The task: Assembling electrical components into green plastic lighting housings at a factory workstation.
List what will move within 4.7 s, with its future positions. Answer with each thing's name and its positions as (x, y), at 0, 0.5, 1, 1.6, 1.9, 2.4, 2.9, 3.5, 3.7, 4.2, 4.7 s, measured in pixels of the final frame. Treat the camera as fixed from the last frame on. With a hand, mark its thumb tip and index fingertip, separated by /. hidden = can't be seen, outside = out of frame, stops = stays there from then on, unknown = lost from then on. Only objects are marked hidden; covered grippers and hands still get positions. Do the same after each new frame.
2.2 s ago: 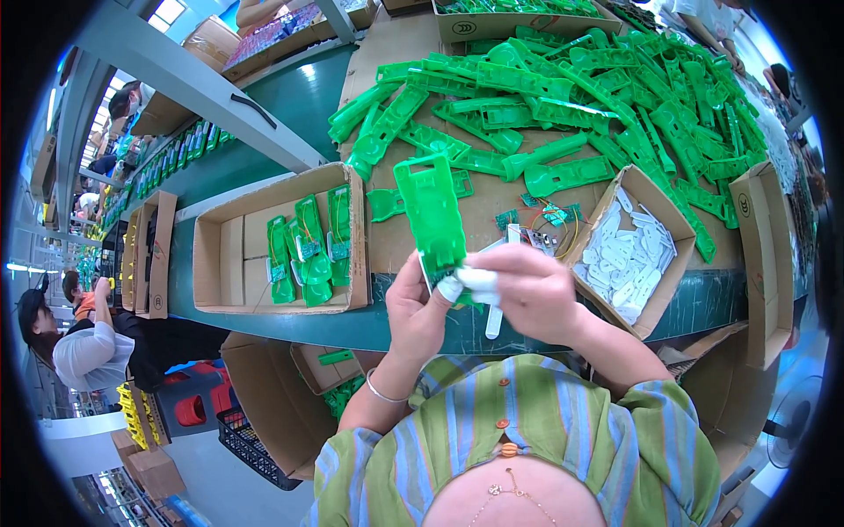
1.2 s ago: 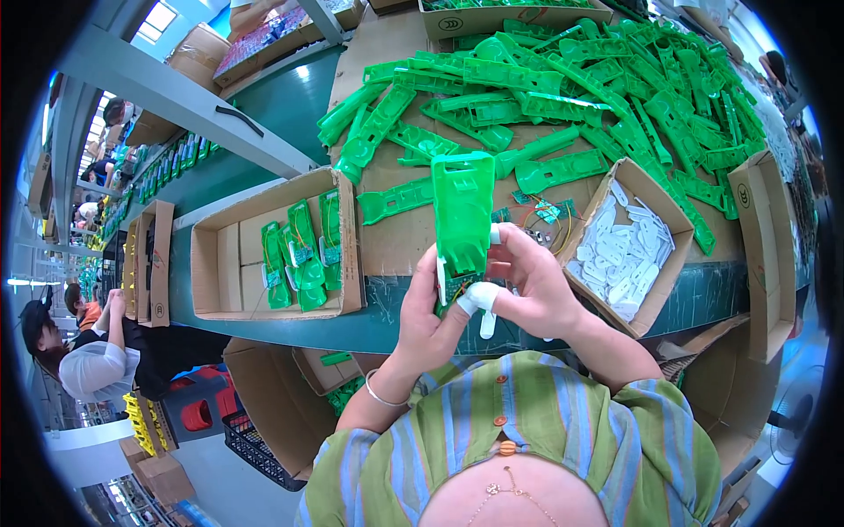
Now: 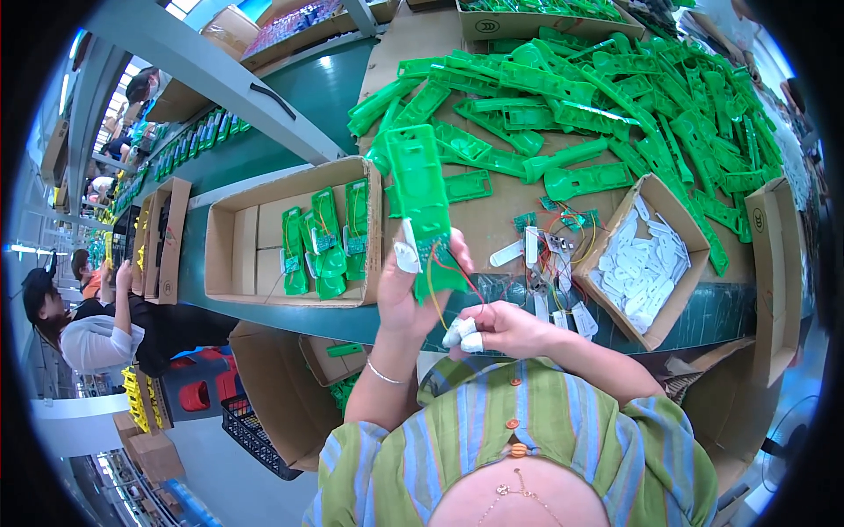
green plastic housing: (422, 204) (447, 236) (469, 256) (445, 284) (272, 234) (275, 255) stops
green plastic housing: (459, 187) (459, 187) (459, 187) (459, 187) (431, 193) (487, 236) (461, 229) (452, 234) (437, 241) (456, 246) (449, 250)
small circuit board with wires: (431, 245) (445, 277) (466, 302) (443, 332) (283, 257) (279, 263) (274, 269) stops
small white plastic slider: hidden hidden hidden hidden hidden hidden hidden hidden (633, 253) (622, 244) (495, 276)
left hand: (406, 245)/(440, 219) (436, 273)/(446, 232) (472, 308)/(464, 255) (447, 345)/(453, 279) (292, 260)/(274, 235) (449, 260)/(458, 209) (475, 273)/(459, 216) (449, 265)/(449, 235) (456, 277)/(442, 239) (474, 285)/(457, 245) (480, 298)/(432, 236)
right hand: (466, 349)/(448, 327) (541, 218)/(545, 199) (518, 228)/(498, 191) (472, 265)/(450, 221) (479, 202)/(462, 182) (545, 216)/(537, 199) (637, 263)/(629, 250) (658, 241)/(653, 236) (643, 251)/(641, 244) (629, 249)/(620, 237) (503, 274)/(500, 257)

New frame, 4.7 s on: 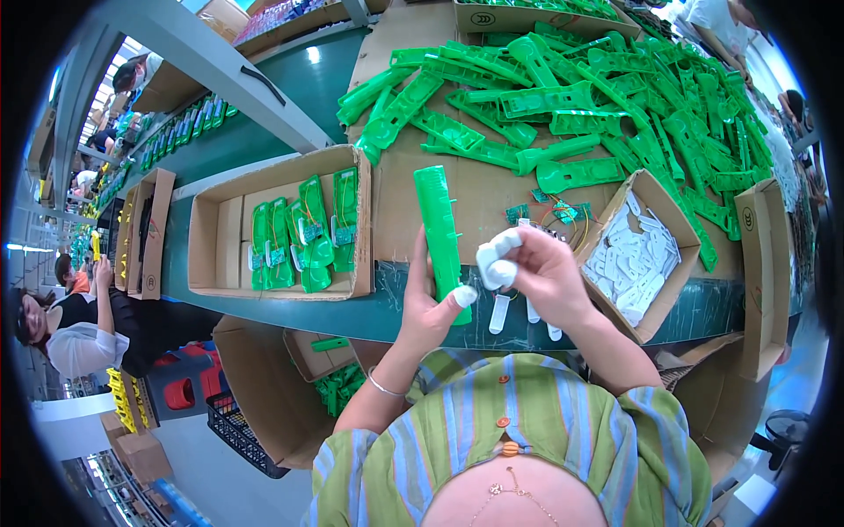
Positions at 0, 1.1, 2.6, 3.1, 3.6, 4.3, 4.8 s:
green plastic housing: (442, 241) (397, 234) (403, 218) (417, 215) (430, 224) (385, 181) (408, 207)
small circuit board with wires: (517, 213) (497, 194) (408, 259) (429, 265) (438, 279) (398, 230) (414, 257)
small white plastic slider: (489, 267) (413, 254) (389, 253) (413, 252) (414, 277) (381, 227) (390, 254)
left hand: (474, 290)/(423, 227) (427, 272)/(406, 227) (381, 261)/(397, 220) (417, 265)/(428, 229) (445, 281)/(442, 247) (403, 237)/(388, 182) (429, 265)/(427, 232)
right hand: (497, 265)/(495, 249) (514, 198)/(510, 186) (442, 267)/(432, 256) (465, 289)/(453, 265) (468, 287)/(465, 248) (487, 302)/(475, 299) (533, 235)/(521, 219)

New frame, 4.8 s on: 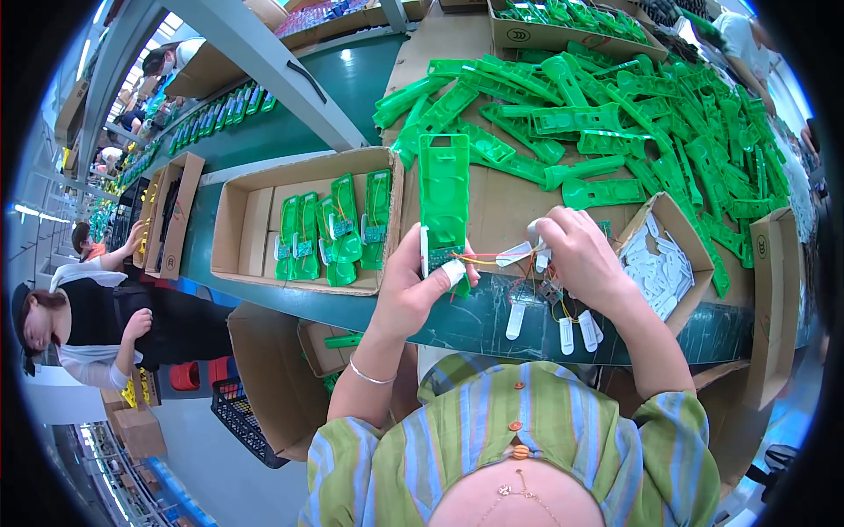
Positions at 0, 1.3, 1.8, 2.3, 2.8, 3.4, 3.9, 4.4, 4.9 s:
green plastic housing: (444, 208) (469, 234) (495, 283) (461, 273) (368, 217) (315, 227) (277, 236) stops
green plastic housing: (485, 144) (485, 144) (485, 144) (485, 144) (485, 144) (490, 152) (459, 192) (441, 204) (481, 229)
small circuit board with wires: (443, 257) (473, 284) (486, 324) (448, 318) (368, 262) (311, 253) (275, 248) stops
small white plastic slider: (425, 250) (459, 285) (468, 315) (432, 310) (349, 258) (300, 250) (265, 244) (265, 244) hidden
small white plastic slider: hidden hidden hidden hidden hidden hidden hidden (676, 263) (511, 261)
left hand: (457, 266)/(457, 235) (483, 294)/(469, 244) (494, 336)/(494, 271) (463, 330)/(466, 277) (372, 272)/(358, 228) (302, 216)/(273, 185) (471, 251)/(436, 187) (457, 259)/(443, 220) (505, 283)/(490, 233)
right hand: (555, 247)/(545, 230) (521, 262)/(522, 231) (520, 228)/(504, 185) (485, 249)/(469, 210) (474, 187)/(461, 144) (549, 133)/(546, 131) (660, 293)/(662, 269) (679, 277)/(676, 258) (508, 267)/(512, 230)

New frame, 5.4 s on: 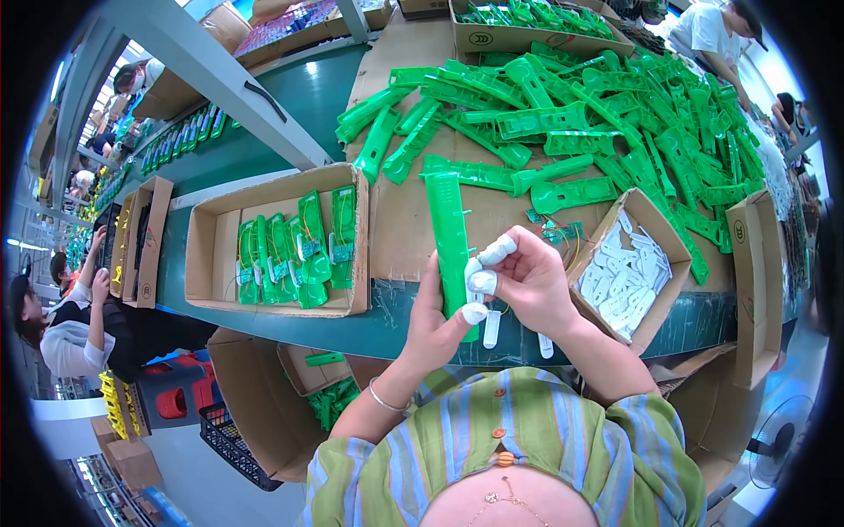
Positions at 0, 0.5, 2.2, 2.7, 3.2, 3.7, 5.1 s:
green plastic housing: (450, 248) (420, 253) (382, 197) (413, 196) (410, 204) (421, 209) (456, 220)
small circuit board with wires: (534, 216) (538, 214) (481, 201) (423, 239) (418, 250) (433, 256) (459, 276)
small white plastic slider: (473, 281) (430, 278) (368, 237) (402, 237) (399, 241) (417, 250) (430, 274)
left hand: (482, 301)/(457, 246) (433, 288)/(432, 256) (373, 248)/(398, 215) (400, 246)/(417, 217) (396, 253)/(422, 225) (414, 257)/(428, 229) (460, 277)/(454, 243)
right hand: (477, 276)/(485, 258) (550, 213)/(543, 209) (511, 187)/(507, 170) (449, 241)/(436, 230) (447, 266)/(438, 245) (462, 281)/(454, 259) (479, 281)/(479, 256)

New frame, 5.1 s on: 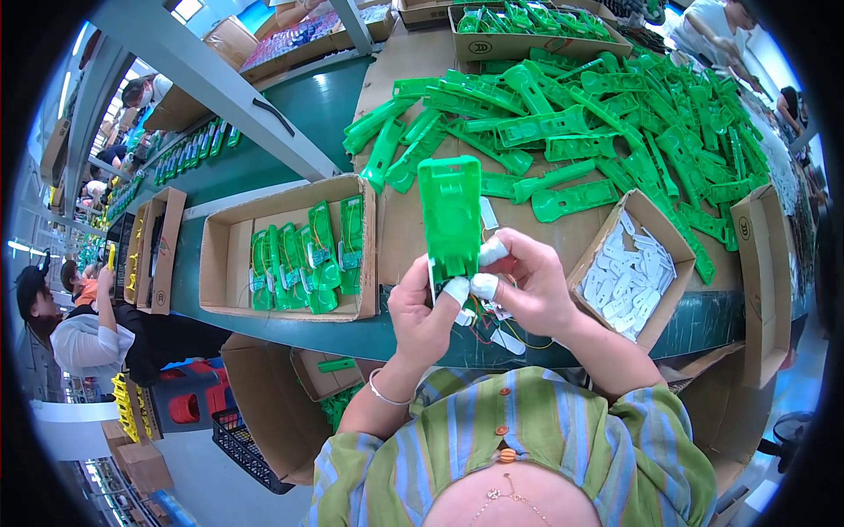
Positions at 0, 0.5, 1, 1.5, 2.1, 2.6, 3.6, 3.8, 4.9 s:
green plastic housing: (452, 227) (477, 233) (471, 238) (401, 196) (433, 214) (410, 209) (462, 224) stops
small circuit board with wires: (455, 279) (473, 290) (470, 293) (416, 237) (438, 264) (418, 256) (464, 280) stops
small white plastic slider: (431, 279) (458, 294) (454, 296) (393, 235) (418, 260) (400, 255) (448, 278) stops
white glue tube: hidden hidden hidden hidden hidden hidden (548, 249) (493, 289) (493, 286)
left hand: (459, 282)/(453, 249) (483, 305)/(473, 250) (480, 305)/(463, 252) (428, 245)/(416, 204) (452, 272)/(447, 231) (436, 260)/(428, 235) (483, 294)/(476, 246) stops
right hand: (477, 285)/(477, 261) (483, 293)/(476, 240) (479, 294)/(469, 244) (475, 312)/(463, 306) (525, 208)/(513, 197) (536, 240)/(522, 233) (534, 259)/(532, 230) (494, 291)/(499, 275) (482, 291)/(490, 277)

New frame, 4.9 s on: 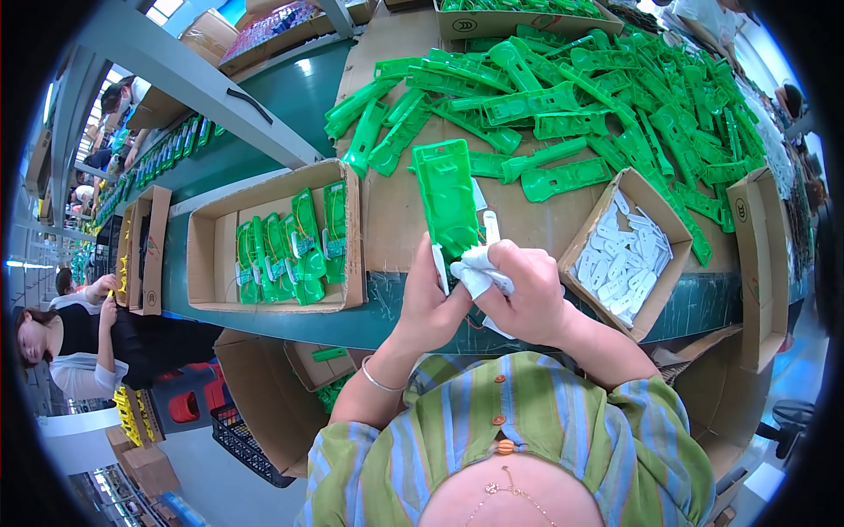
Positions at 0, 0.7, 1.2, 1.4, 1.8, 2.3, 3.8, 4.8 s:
green plastic housing: (447, 211) (446, 208) (436, 218) (442, 223) (453, 269) (453, 244) (453, 233) (438, 221)
small circuit board with wires: (455, 267) (452, 272) (432, 265) (440, 280) (448, 286) (456, 293) (461, 290) (447, 280)
small white plastic slider: (439, 269) (436, 272) (410, 253) (419, 268) (430, 308) (436, 302) (446, 298) (433, 285)
white glue tube: (483, 273) (495, 266) (513, 247) (518, 252) (519, 283) (498, 314) (490, 299) (483, 286)
left hand: (474, 279)/(463, 227) (472, 281)/(457, 229) (385, 243)/(459, 233) (399, 260)/(459, 232) (474, 298)/(471, 248) (468, 297)/(462, 243) (479, 304)/(465, 259) (463, 289)/(450, 243)
right hand: (471, 278)/(479, 263) (486, 270)/(488, 246) (517, 259)/(518, 220) (519, 263)/(523, 226) (502, 296)/(516, 273) (490, 316)/(497, 302) (472, 309)/(492, 296) (474, 295)/(488, 273)

